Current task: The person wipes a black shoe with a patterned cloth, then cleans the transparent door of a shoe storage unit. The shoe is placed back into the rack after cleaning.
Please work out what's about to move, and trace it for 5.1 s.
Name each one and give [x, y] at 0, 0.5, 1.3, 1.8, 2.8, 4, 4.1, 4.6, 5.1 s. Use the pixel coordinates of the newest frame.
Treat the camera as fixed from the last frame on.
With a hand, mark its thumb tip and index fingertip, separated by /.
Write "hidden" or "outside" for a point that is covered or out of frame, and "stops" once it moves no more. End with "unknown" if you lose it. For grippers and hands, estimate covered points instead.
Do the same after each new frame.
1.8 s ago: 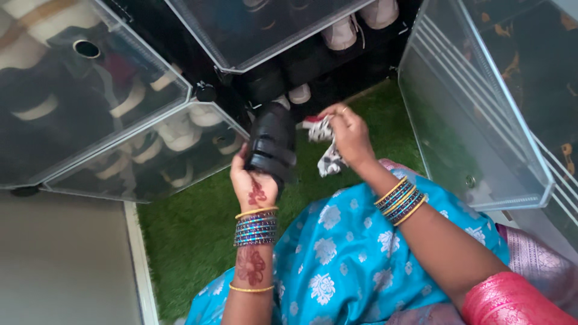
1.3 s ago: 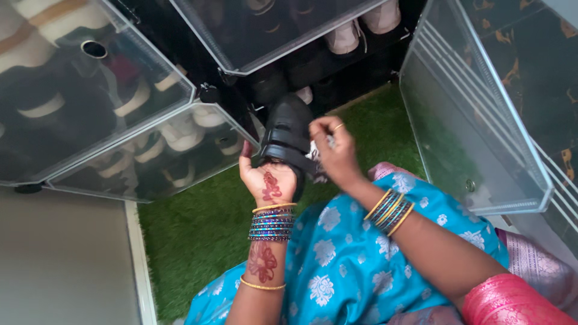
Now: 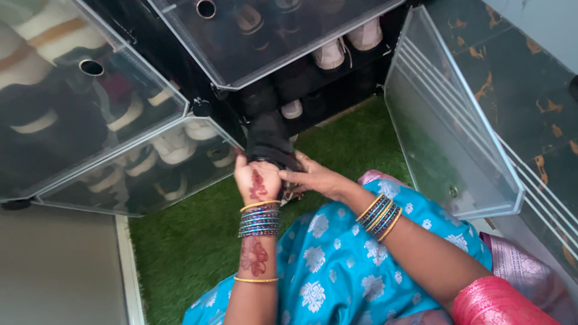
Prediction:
black strap shoe: [270, 146] [265, 149] [311, 143] [337, 131] [353, 100] [341, 84] [340, 82] [336, 81] [335, 82]
black, white and red patterned cloth: [290, 188] [283, 171] stops
left hand: [242, 147]/[260, 135] [240, 154]/[247, 155] [283, 169]/[286, 162] [335, 144]/[335, 150] [353, 112]/[350, 115] [354, 102]/[344, 94] [352, 99]/[338, 89] [342, 99]/[328, 93] [317, 143]/[300, 125]
right hand: [283, 175]/[282, 152] [275, 198]/[279, 167] [330, 160]/[322, 160] [353, 142]/[345, 147] [365, 103]/[359, 108] [352, 86]/[349, 87] [343, 78]/[338, 81] [338, 76]/[341, 74] [317, 104]/[326, 100]

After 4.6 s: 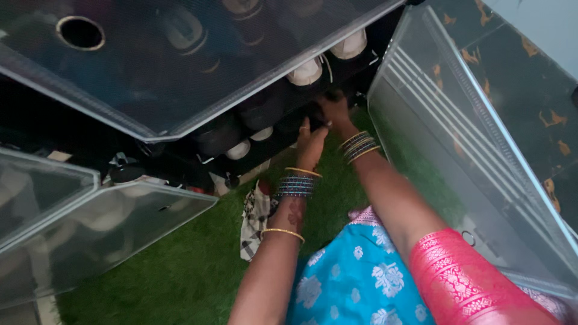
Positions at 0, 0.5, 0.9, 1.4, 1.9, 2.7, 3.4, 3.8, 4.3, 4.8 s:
black, white and red patterned cloth: [256, 221] [256, 221] [261, 206] [332, 205] [526, 181] [484, 229] [399, 204] [372, 171] [353, 146] [367, 87]
transparent shoe rack door: [459, 152] [459, 152] [459, 152] [459, 152] [459, 152] [436, 161] [396, 158] [380, 157] [370, 153] [377, 153]
left hand: [325, 128]/[305, 118] [298, 186]/[275, 165] [267, 217]/[261, 205] [308, 185]/[311, 166] [467, 194]/[446, 170] [519, 274]/[470, 226] [402, 239]/[390, 219] [379, 228]/[367, 205] [371, 220]/[366, 193] [376, 242]/[369, 217]
right hand: [316, 96]/[319, 93] [294, 134]/[303, 126] [259, 223]/[245, 199] [319, 179]/[310, 151] [557, 156]/[560, 149] [491, 184]/[467, 191] [418, 174]/[408, 177] [411, 190]/[385, 168] [372, 150]/[346, 162] [389, 91]/[366, 83]

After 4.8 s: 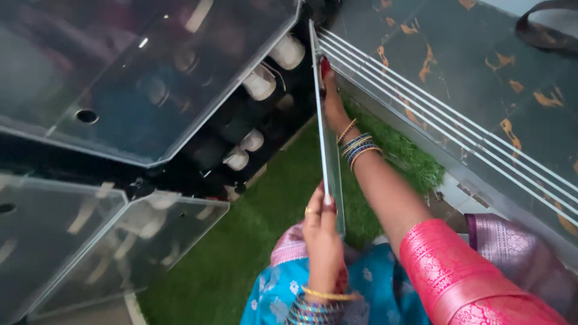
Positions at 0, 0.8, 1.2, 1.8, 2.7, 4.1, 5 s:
black, white and red patterned cloth: [322, 74] [331, 103] [327, 94] [321, 87] [317, 124] [325, 161] [325, 164]
left hand: [331, 202]/[326, 184] [328, 219]/[322, 200] [324, 213]/[321, 195] [330, 195]/[314, 171] [317, 160]/[305, 132] stops
right hand: [332, 75]/[318, 71] [332, 102]/[321, 108] [332, 92]/[322, 96] [323, 110]/[320, 91] [318, 151]/[312, 127] [326, 177]/[324, 159] [331, 188]/[325, 171]

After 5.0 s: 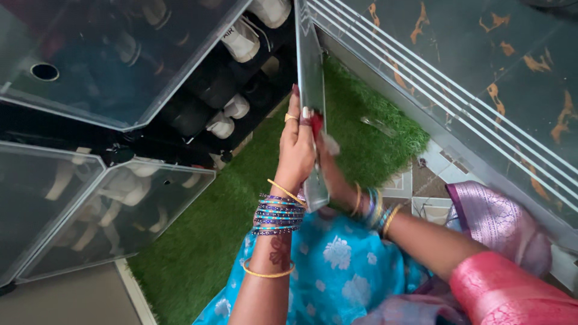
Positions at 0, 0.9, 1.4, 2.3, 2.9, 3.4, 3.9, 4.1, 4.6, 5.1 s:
black, white and red patterned cloth: [318, 129] [314, 131] [320, 151] [325, 171] [370, 87] [443, 50] [431, 10] [430, 24] [409, 39] [391, 40]
transparent shoe rack door: [312, 95] [316, 92] [320, 106] [316, 111] [357, 87] [395, 80] [396, 76] [395, 72] [399, 58] [413, 62]
left hand: [305, 118]/[295, 88] [304, 133]/[315, 133] [304, 135]/[323, 149] [300, 133]/[315, 148] [361, 120]/[372, 107] [501, 144]/[454, 101] [519, 148]/[461, 93] [458, 118]/[425, 95] [445, 52]/[411, 29] [426, 45]/[401, 23]
right hand: [323, 154]/[318, 136] [338, 149]/[313, 137] [329, 164]/[317, 149] [332, 175]/[312, 163] [361, 110]/[369, 75] [447, 105]/[416, 60] [406, 97]/[395, 70] [422, 85]/[396, 79] [423, 36]/outside [419, 40]/[406, 8]

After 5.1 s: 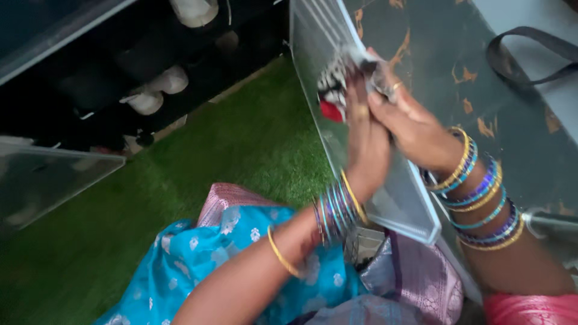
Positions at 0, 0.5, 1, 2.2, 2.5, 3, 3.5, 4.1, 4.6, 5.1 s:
black, white and red patterned cloth: [345, 83] [289, 33] [284, 34] [308, 110] [317, 66] [319, 137] [326, 97] [354, 167] [349, 191] [353, 147]
transparent shoe rack door: [361, 117] [355, 124] [345, 117] [339, 109] [342, 123] [339, 127] [343, 133] [345, 127] [346, 128] [346, 124]
left hand: [378, 102]/[359, 67] [309, 12]/outside [305, 18]/[310, 11] [325, 107]/[344, 104] [343, 76]/[334, 51] [332, 128]/[344, 125] [349, 105]/[349, 83] [370, 164]/[375, 152] [370, 189]/[369, 169] [390, 168]/[371, 133]
right hand: [372, 97]/[367, 54] [359, 123]/[358, 66] [357, 124]/[356, 64] [359, 121]/[356, 61] [364, 114]/[356, 62] [359, 113]/[352, 62] [362, 110]/[354, 62] [366, 102]/[357, 57] [362, 100]/[354, 61] [365, 97]/[351, 64]

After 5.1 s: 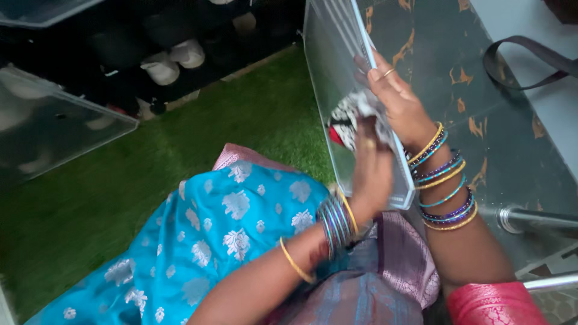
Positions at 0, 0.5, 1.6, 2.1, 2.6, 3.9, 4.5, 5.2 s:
black, white and red patterned cloth: [358, 120] [405, 86] outside outside [372, 89] [392, 187] [351, 186] [437, 142]
transparent shoe rack door: [355, 97] [349, 99] [350, 101] [350, 99] [343, 88] [358, 119] [357, 107] [346, 92]
left hand: [387, 139]/[375, 111] [431, 162]/[434, 115] [336, 17]/outside [348, 47]/[339, 21] [385, 164]/[379, 133] [407, 271]/[402, 221] [383, 257]/[380, 210] [385, 210]/[359, 169]
right hand: [374, 73]/[366, 46] [426, 89]/[433, 38] outside outside [367, 122]/[373, 65] [387, 218]/[396, 191] [356, 213]/[358, 192] [434, 160]/[443, 132]

